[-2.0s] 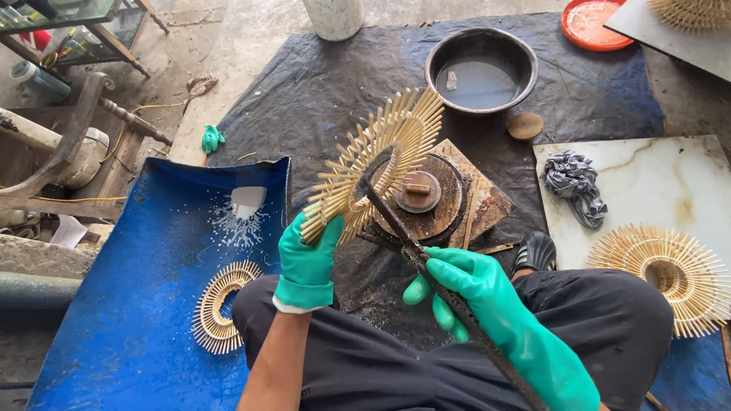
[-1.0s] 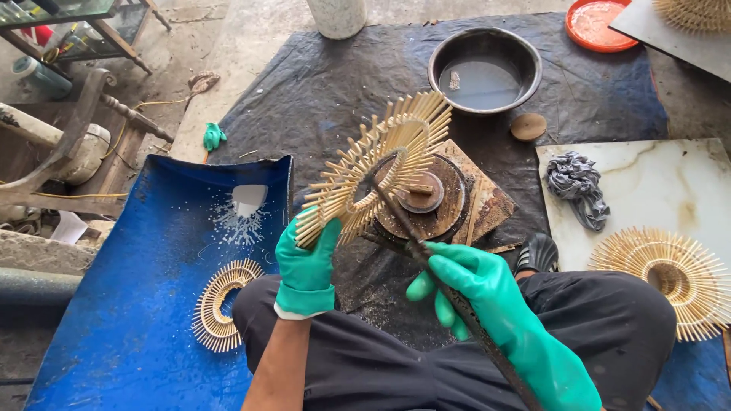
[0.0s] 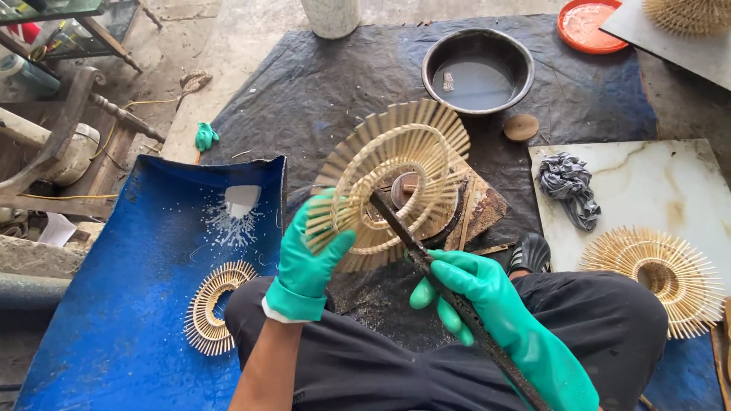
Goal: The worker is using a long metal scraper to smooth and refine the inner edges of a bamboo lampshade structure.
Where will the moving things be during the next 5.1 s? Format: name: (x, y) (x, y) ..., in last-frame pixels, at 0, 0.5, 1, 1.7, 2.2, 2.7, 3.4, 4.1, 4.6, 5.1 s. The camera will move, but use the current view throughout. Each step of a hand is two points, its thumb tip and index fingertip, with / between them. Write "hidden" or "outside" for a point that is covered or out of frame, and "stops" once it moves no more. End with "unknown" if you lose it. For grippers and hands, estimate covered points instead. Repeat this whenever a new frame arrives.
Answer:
round spoked bamboo lampshade frame: (388, 185) (370, 173) (403, 216) (397, 204) (398, 207) (411, 213) (399, 215) (401, 200) stops
long metal scraper: (459, 304) (490, 304) (479, 254) (469, 226) (467, 217) (484, 262) (475, 206) stops
round wooden turntable with block handle: (411, 188) (411, 188) (411, 188) (411, 188) (411, 188) (411, 188) (395, 196) (394, 178) stops
left hand: (347, 228)/(334, 198) (332, 216)/(326, 203) (385, 265)/(394, 241) (372, 217)/(359, 192) (410, 215)/(410, 196) (397, 230)/(382, 214) (389, 225)/(372, 201) (368, 194)/(366, 181) (378, 206)/(380, 187) (381, 205)/(380, 184)
right hand: (439, 265)/(419, 257) (467, 255)/(449, 247) (457, 228)/(461, 234) (447, 211)/(451, 216) (448, 208)/(452, 216) (478, 241)/(477, 243) (396, 190)/(415, 195) (440, 141)/(443, 161) (420, 189)/(426, 208) (420, 186)/(434, 204)

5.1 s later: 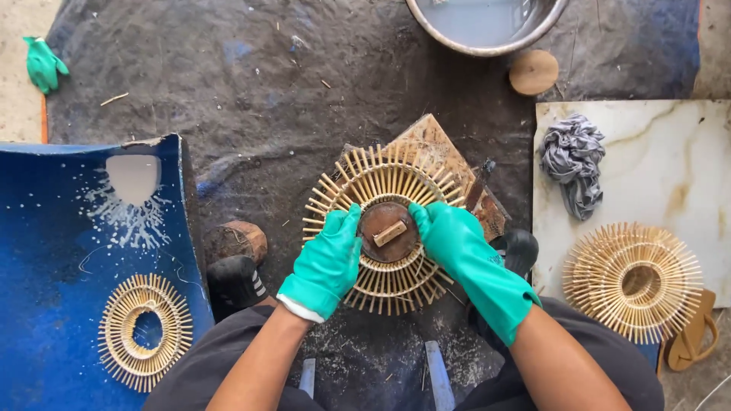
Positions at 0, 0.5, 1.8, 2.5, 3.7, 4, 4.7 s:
round spoked bamboo lampshade frame: (385, 228) (386, 227) (377, 246) (380, 253) (384, 245) (381, 245) (387, 245)
long metal scraper: (475, 194) (475, 194) (475, 194) (476, 278) (483, 356) (472, 366) (474, 362)
round wooden turntable with block handle: (388, 233) (390, 232) (385, 250) (388, 256) (395, 247) stops
left hand: (356, 243)/(353, 207) (357, 241)/(356, 205) (396, 269)/(371, 219) (391, 274)/(384, 223) (396, 269)/(390, 224) (397, 268)/(388, 224) (393, 267)/(374, 217)
right hand: (413, 211)/(428, 230) (410, 199)/(430, 216) (460, 242)/(463, 243) (475, 239)/(465, 242) (493, 337)/(477, 309) (488, 349)/(472, 321) (484, 347)/(470, 322)

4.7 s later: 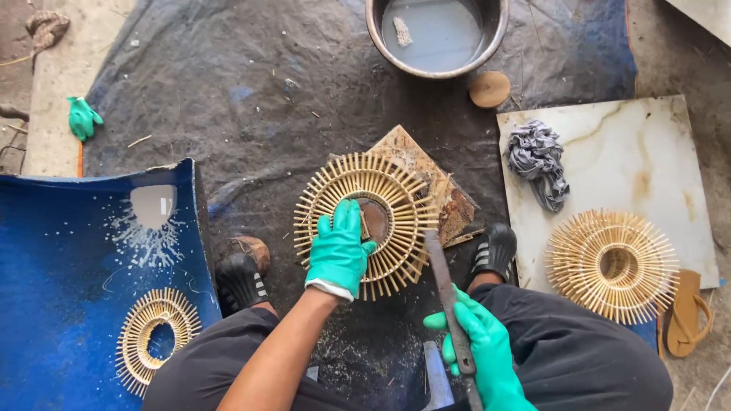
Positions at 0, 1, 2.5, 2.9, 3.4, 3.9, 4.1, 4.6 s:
long metal scraper: (456, 325) (448, 322) (446, 327) (561, 312) (485, 320) (489, 323) (488, 321) (498, 323)
left hand: (373, 245)/(352, 200) (364, 245)/(356, 201) (365, 241)/(356, 196) (363, 236)/(359, 194) (368, 238)/(353, 190) (369, 238)/(354, 195) (361, 235)/(359, 196) (363, 242)/(364, 201)
right hand: (459, 305)/(448, 288) (453, 298)/(442, 281) (451, 300)/(440, 284) (549, 304)/(531, 263) (435, 288)/(421, 261) (430, 290)/(416, 262) (434, 289)/(420, 263) (433, 283)/(423, 260)

